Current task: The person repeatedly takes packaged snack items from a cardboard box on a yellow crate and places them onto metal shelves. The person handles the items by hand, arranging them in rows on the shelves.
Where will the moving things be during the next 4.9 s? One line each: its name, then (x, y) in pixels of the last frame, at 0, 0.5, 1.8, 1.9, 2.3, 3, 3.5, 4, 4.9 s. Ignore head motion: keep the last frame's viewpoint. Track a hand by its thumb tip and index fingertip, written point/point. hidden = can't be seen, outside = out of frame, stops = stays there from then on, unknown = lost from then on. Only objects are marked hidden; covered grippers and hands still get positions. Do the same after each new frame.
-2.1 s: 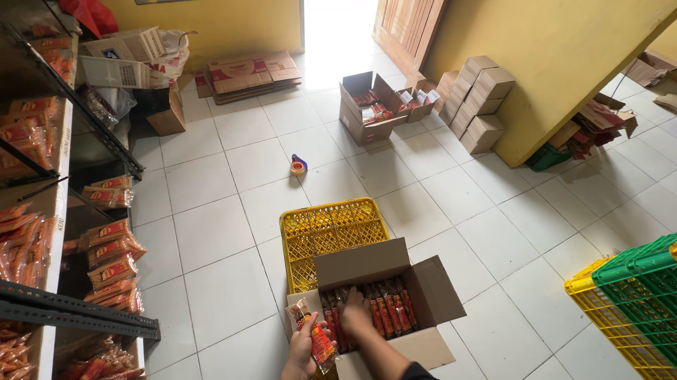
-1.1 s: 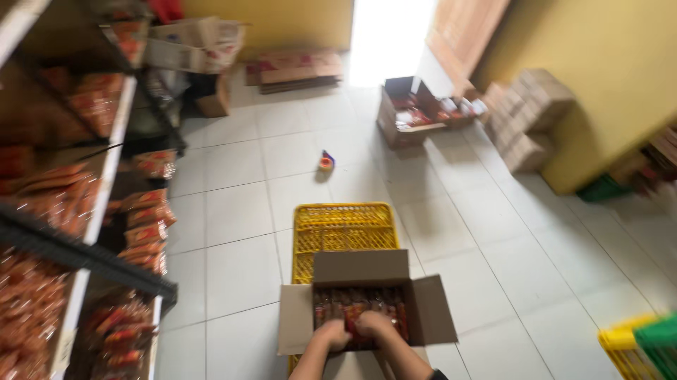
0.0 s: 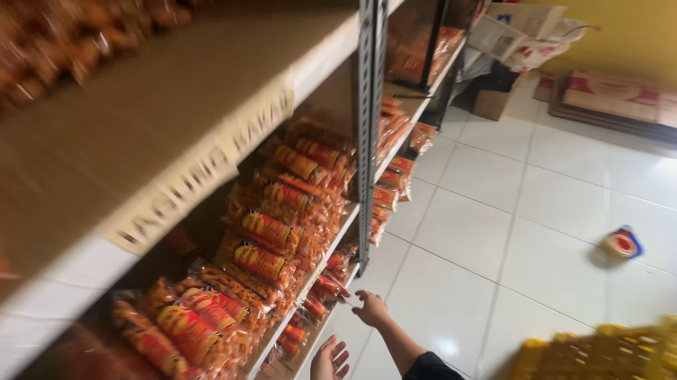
bunch of red-labeled snack packets: hidden (314, 297) (330, 332) (333, 333) (333, 324) (325, 332) (319, 331) (319, 337) (331, 326)
red-labeled snack packet: hidden hidden (357, 321) (357, 321) (357, 321) (352, 318) (363, 302) hidden hidden
left hand: (334, 336)/(336, 328) (322, 313)/(320, 308) (320, 317)/(318, 312) (326, 317)/(320, 311) (319, 309)/(326, 304) (311, 320)/(316, 313) (300, 320)/(304, 313) (301, 325)/(303, 318) (312, 315)/(314, 307)
right hand: (351, 309)/(355, 290) (324, 284)/(326, 250) (357, 291)/(364, 284) (362, 308)/(367, 296) (378, 335)/(376, 322) (345, 340)/(332, 330) (366, 311)/(366, 296) (295, 294)/(293, 283) (334, 332)/(336, 330)

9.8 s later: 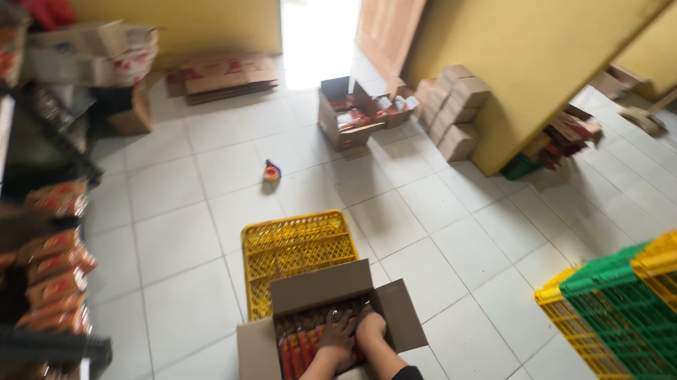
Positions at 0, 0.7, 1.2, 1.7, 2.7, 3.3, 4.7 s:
left hand: (355, 356)/(357, 334) outside outside outside outside outside outside
right hand: (360, 315)/(365, 312) outside/(144, 370) outside outside outside outside outside/(135, 375)

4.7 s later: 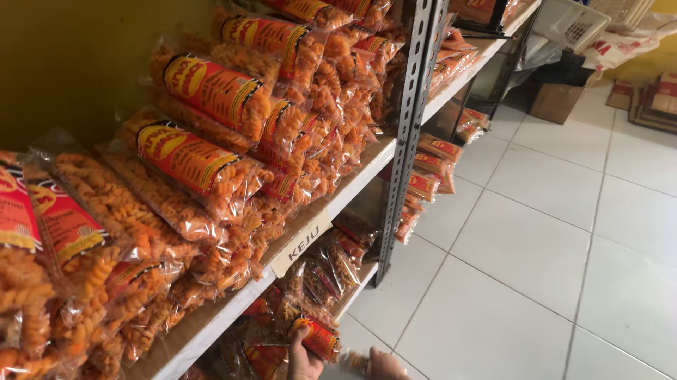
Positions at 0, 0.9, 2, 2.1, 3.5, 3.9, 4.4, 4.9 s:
bunch of red-labeled snack packets: (314, 334) hidden outside outside outside outside outside outside

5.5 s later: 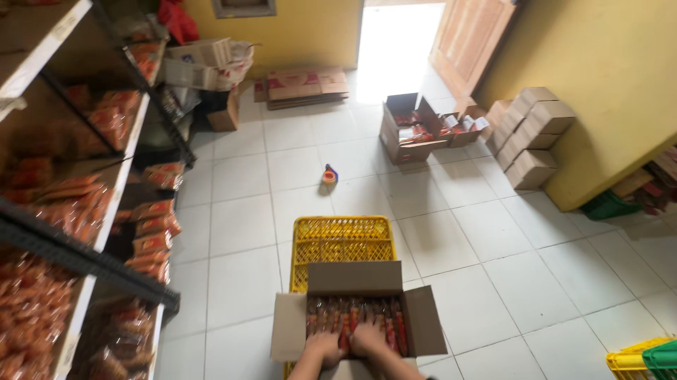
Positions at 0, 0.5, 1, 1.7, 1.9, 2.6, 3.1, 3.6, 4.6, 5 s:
left hand: (343, 352)/(339, 318) outside/(192, 362) outside outside outside outside outside outside outside outside
right hand: (345, 337)/(361, 319) (252, 358)/(249, 329) outside outside outside outside outside outside outside outside

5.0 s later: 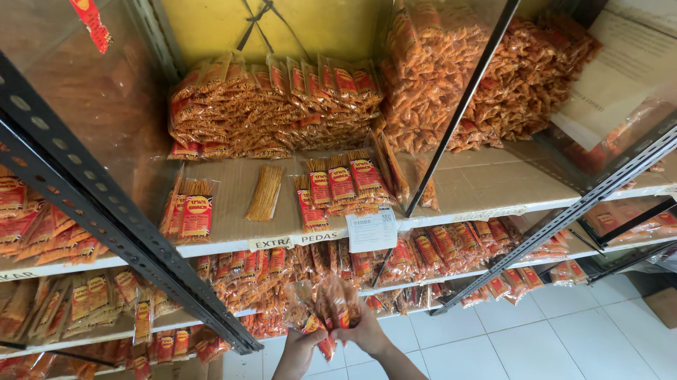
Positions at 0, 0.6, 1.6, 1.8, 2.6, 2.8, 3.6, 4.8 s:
bunch of red-labeled snack packets: (322, 315) (328, 321) outside outside outside outside outside outside
left hand: (324, 330)/(316, 305) (316, 332)/(313, 306) outside outside outside outside outside outside
right hand: (331, 333)/(336, 294) (342, 332)/(345, 309) outside outside outside outside outside outside

